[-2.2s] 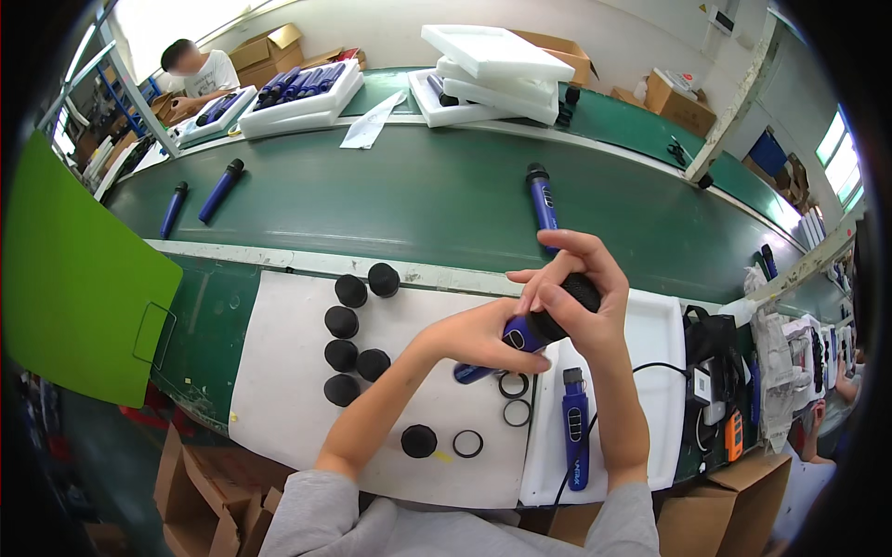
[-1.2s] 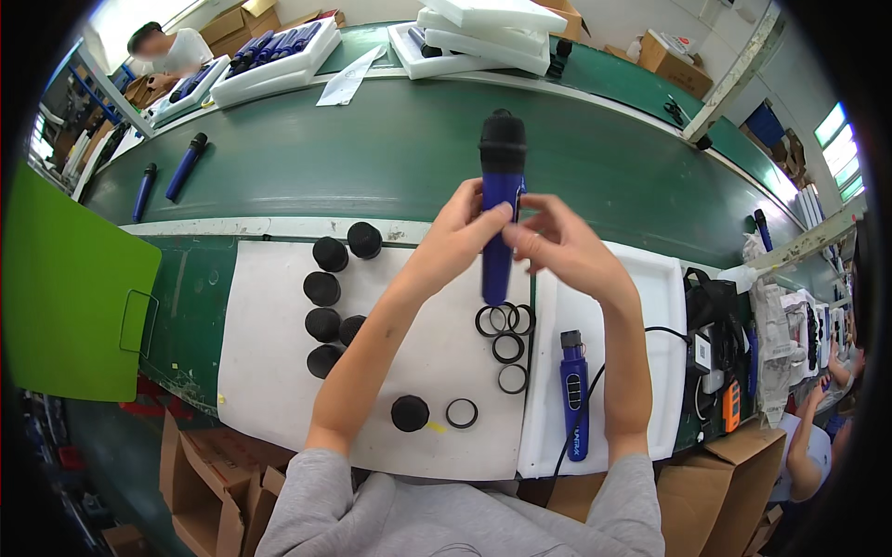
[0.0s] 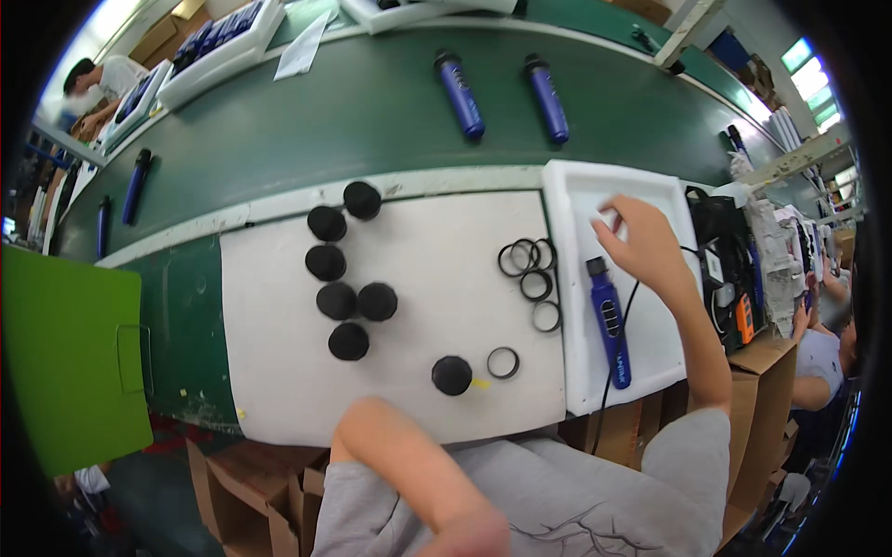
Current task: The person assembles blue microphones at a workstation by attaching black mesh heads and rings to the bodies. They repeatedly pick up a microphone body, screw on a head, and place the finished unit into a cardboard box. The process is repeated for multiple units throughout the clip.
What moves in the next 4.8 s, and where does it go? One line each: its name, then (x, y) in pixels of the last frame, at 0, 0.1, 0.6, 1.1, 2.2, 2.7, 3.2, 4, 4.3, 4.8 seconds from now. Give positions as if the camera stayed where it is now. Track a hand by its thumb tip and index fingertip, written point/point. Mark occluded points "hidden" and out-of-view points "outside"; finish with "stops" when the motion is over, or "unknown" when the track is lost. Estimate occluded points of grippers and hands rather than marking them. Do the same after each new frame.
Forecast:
blue microphone body: (609, 322) (609, 322) (619, 296) (420, 162) (416, 148) (561, 226) (447, 185) (382, 172) (357, 184) (327, 217)
black ring: (514, 260) (514, 260) (514, 260) hidden hidden (589, 215) (435, 168) (382, 143) (369, 133) (366, 148)
black mesh microphone head: (450, 375) (450, 375) (450, 375) (450, 375) (450, 375) (450, 375) (450, 375) (460, 453) hidden hidden
right hand: (603, 228)/(612, 212) (613, 274)/(625, 249) (641, 265)/(648, 226) (422, 131)/(398, 60) (528, 271)/(520, 252) (597, 251)/(600, 156) (530, 236)/(540, 209) (466, 417)/(416, 392) (465, 429)/(425, 414) (432, 372)/(412, 334)

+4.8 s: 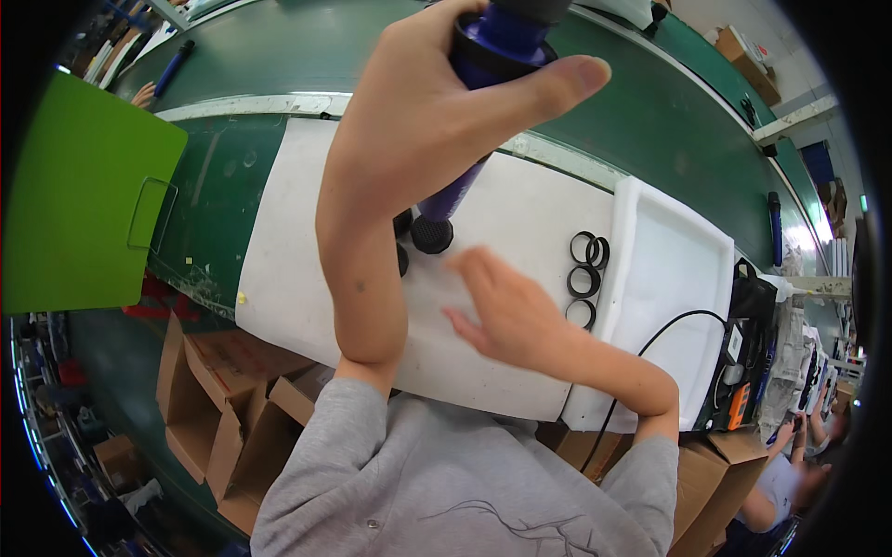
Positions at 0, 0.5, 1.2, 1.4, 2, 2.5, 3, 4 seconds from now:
blue microphone body: (488, 77) (543, 80) (618, 176) (606, 174) (457, 204) (585, 180) (582, 176) (482, 182)
black ring: (502, 60) (546, 84) hidden hidden hidden hidden hidden hidden
black mesh microphone head: (432, 234) (501, 201) (670, 134) (662, 136) (651, 139) (647, 143) (648, 141) (665, 165)
left hand: (634, 57)/(547, 66) (609, 125)/(552, 89) (648, 193)/(604, 145) (645, 192)/(600, 144) (635, 186)/(594, 146) (630, 190)/(590, 150) (624, 188)/(591, 150) (623, 191)/(604, 152)
right hand: (451, 320)/(446, 275) (592, 138)/(591, 107) (684, 149)/(676, 89) (675, 148)/(670, 96) (665, 145)/(654, 107) (658, 146)/(650, 115) (647, 161)/(653, 115) (647, 150)/(664, 152)

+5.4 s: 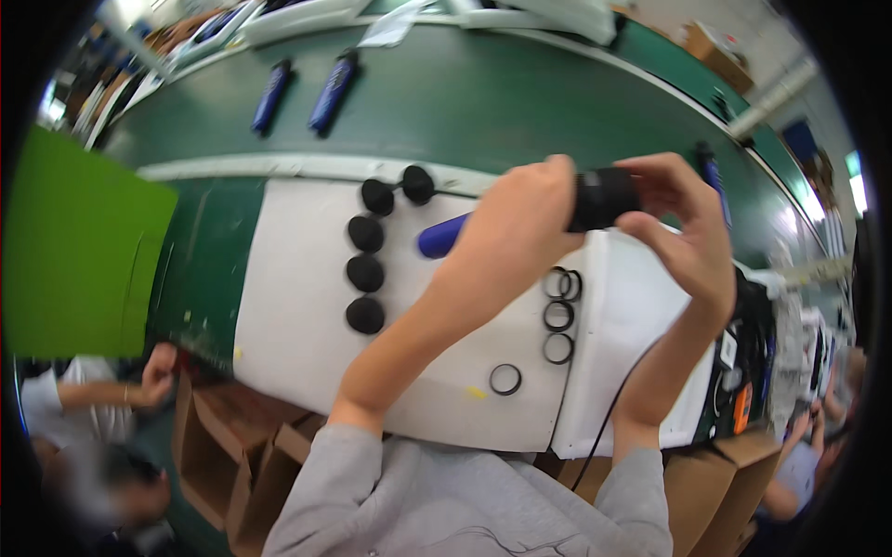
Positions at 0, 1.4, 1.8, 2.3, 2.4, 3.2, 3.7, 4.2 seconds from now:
blue microphone body: (457, 233) (524, 210) (543, 204) (539, 208) (537, 208) (540, 203) (526, 211) (464, 220)
black mesh microphone head: (606, 198) (672, 193) (672, 180) (667, 178) (665, 178) (661, 178) (650, 179) (632, 191)
left hand: (576, 231)/(557, 195) (624, 247)/(620, 230) (632, 239)/(619, 211) (630, 240)/(611, 212) (631, 241)/(611, 212) (631, 237)/(611, 206) (616, 233)/(604, 213) (598, 236)/(573, 190)
right hand: (614, 224)/(624, 167) (676, 212)/(664, 161) (680, 178)/(662, 161) (669, 177)/(655, 162) (667, 177)/(653, 162) (663, 169)/(647, 158) (658, 180)/(646, 151) (626, 188)/(628, 162)

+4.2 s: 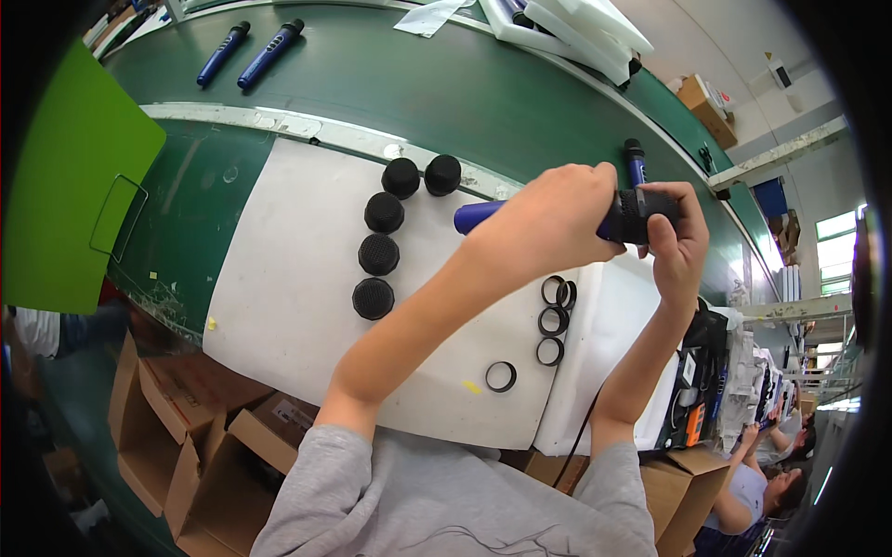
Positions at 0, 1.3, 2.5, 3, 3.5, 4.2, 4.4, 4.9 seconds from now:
blue microphone body: (491, 217) (487, 216) (495, 222) (486, 225) (592, 204) (497, 237) (579, 261) (627, 243)
black mesh microphone head: (647, 216) (634, 202) (647, 207) (642, 208) (634, 189) (636, 203) (670, 230) (677, 230)
left hand: (611, 248)/(594, 206) (605, 227)/(585, 195) (611, 234)/(592, 201) (612, 236)/(590, 203) (616, 228)/(591, 190) (621, 240)/(611, 214) (629, 281)/(623, 255) (632, 280)/(618, 261)
right hand: (646, 213)/(644, 192) (646, 208)/(646, 184) (663, 215)/(652, 172) (645, 216)/(646, 179) (639, 192)/(637, 154) (638, 183)/(616, 163) (675, 231)/(653, 202) (684, 223)/(670, 202)

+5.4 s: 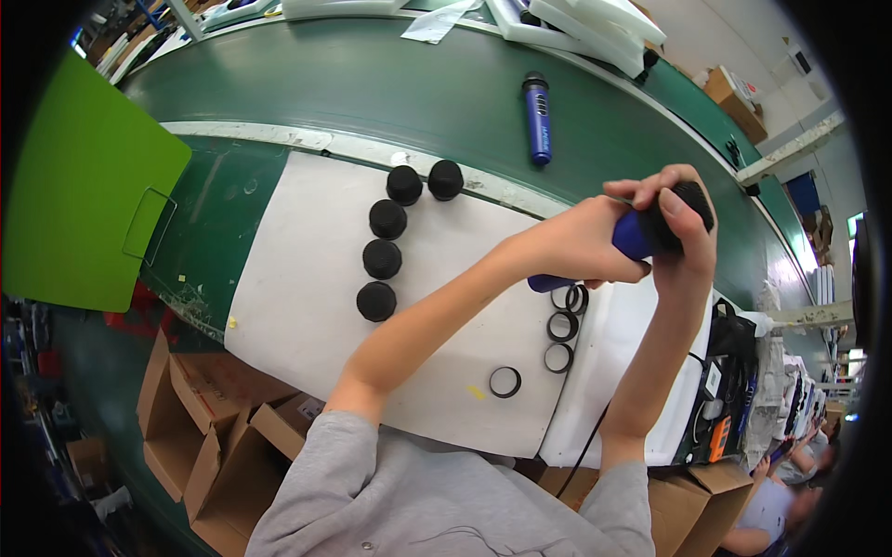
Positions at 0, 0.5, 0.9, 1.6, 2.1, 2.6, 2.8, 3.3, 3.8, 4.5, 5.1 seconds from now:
blue microphone body: (624, 238) (613, 227) (607, 211) (590, 207) (586, 208) (588, 187) (596, 168) (583, 148) (619, 136) (572, 168) (572, 168)
black mesh microphone head: (679, 216) (675, 178) (666, 174) (629, 139) (607, 128) (593, 107) (628, 139) (585, 113) hidden hidden hidden
left hand: (643, 278)/(635, 257) (664, 216)/(644, 207) (655, 210)/(637, 195) (633, 178)/(613, 181) (606, 152)/(607, 183) (594, 140)/(595, 159) (606, 145)/(596, 174) (634, 311)/(614, 219) outside/(427, 534) (369, 511)/(371, 497) (369, 363)/(344, 328)
right hand: (673, 199)/(653, 174) (718, 178)/(672, 151) (683, 170)/(655, 160) (665, 156)/(622, 156) (633, 170)/(604, 174) (589, 195)/(595, 181) (579, 190)/(580, 187) (579, 130)/(595, 156) (612, 112)/(635, 129) (568, 269)/(597, 275) (537, 379)/(543, 371)

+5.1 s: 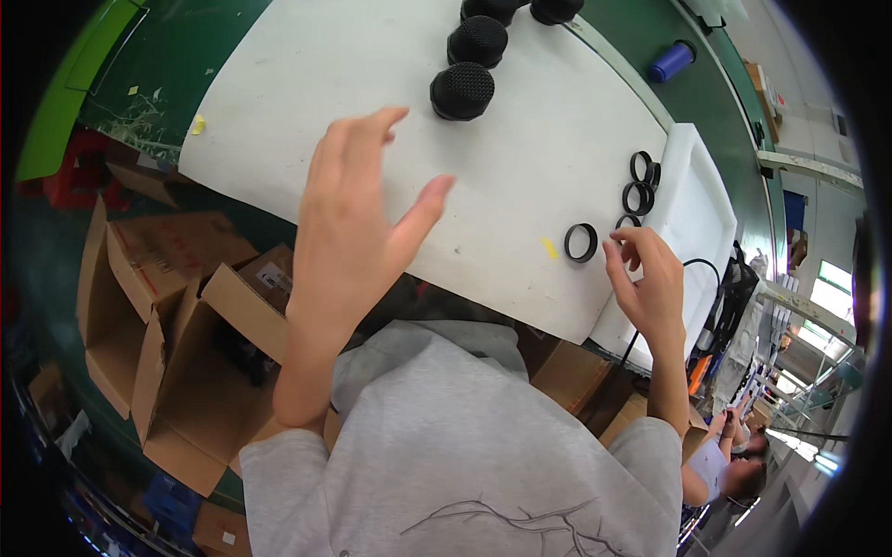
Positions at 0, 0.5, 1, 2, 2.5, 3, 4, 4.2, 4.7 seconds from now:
black mesh microphone head: (461, 91) (459, 102) (445, 98) (502, 100) stops
large cardboard box: (655, 425) (655, 425) (655, 425) (657, 468) (658, 481) (622, 474) (627, 461) (627, 462) (633, 458)
bunch of blue microphone bodies: hidden hidden hidden hidden (659, 499) (659, 499) (629, 468) (627, 460) (638, 455)
left hand: (434, 180)/(410, 119) (463, 131)/(446, 79) (430, 129)/(408, 82) (458, 25)/outside (642, 427)/(671, 440) (618, 400)/(618, 401) stops
right hand: (611, 248)/(620, 240) (607, 259)/(622, 245) (596, 251)/(605, 254) (640, 442)/(635, 457) (612, 434)/(612, 444) (561, 472)/(556, 480) (555, 452)/(539, 462) (552, 435)/(546, 452) (540, 446)/(560, 462)

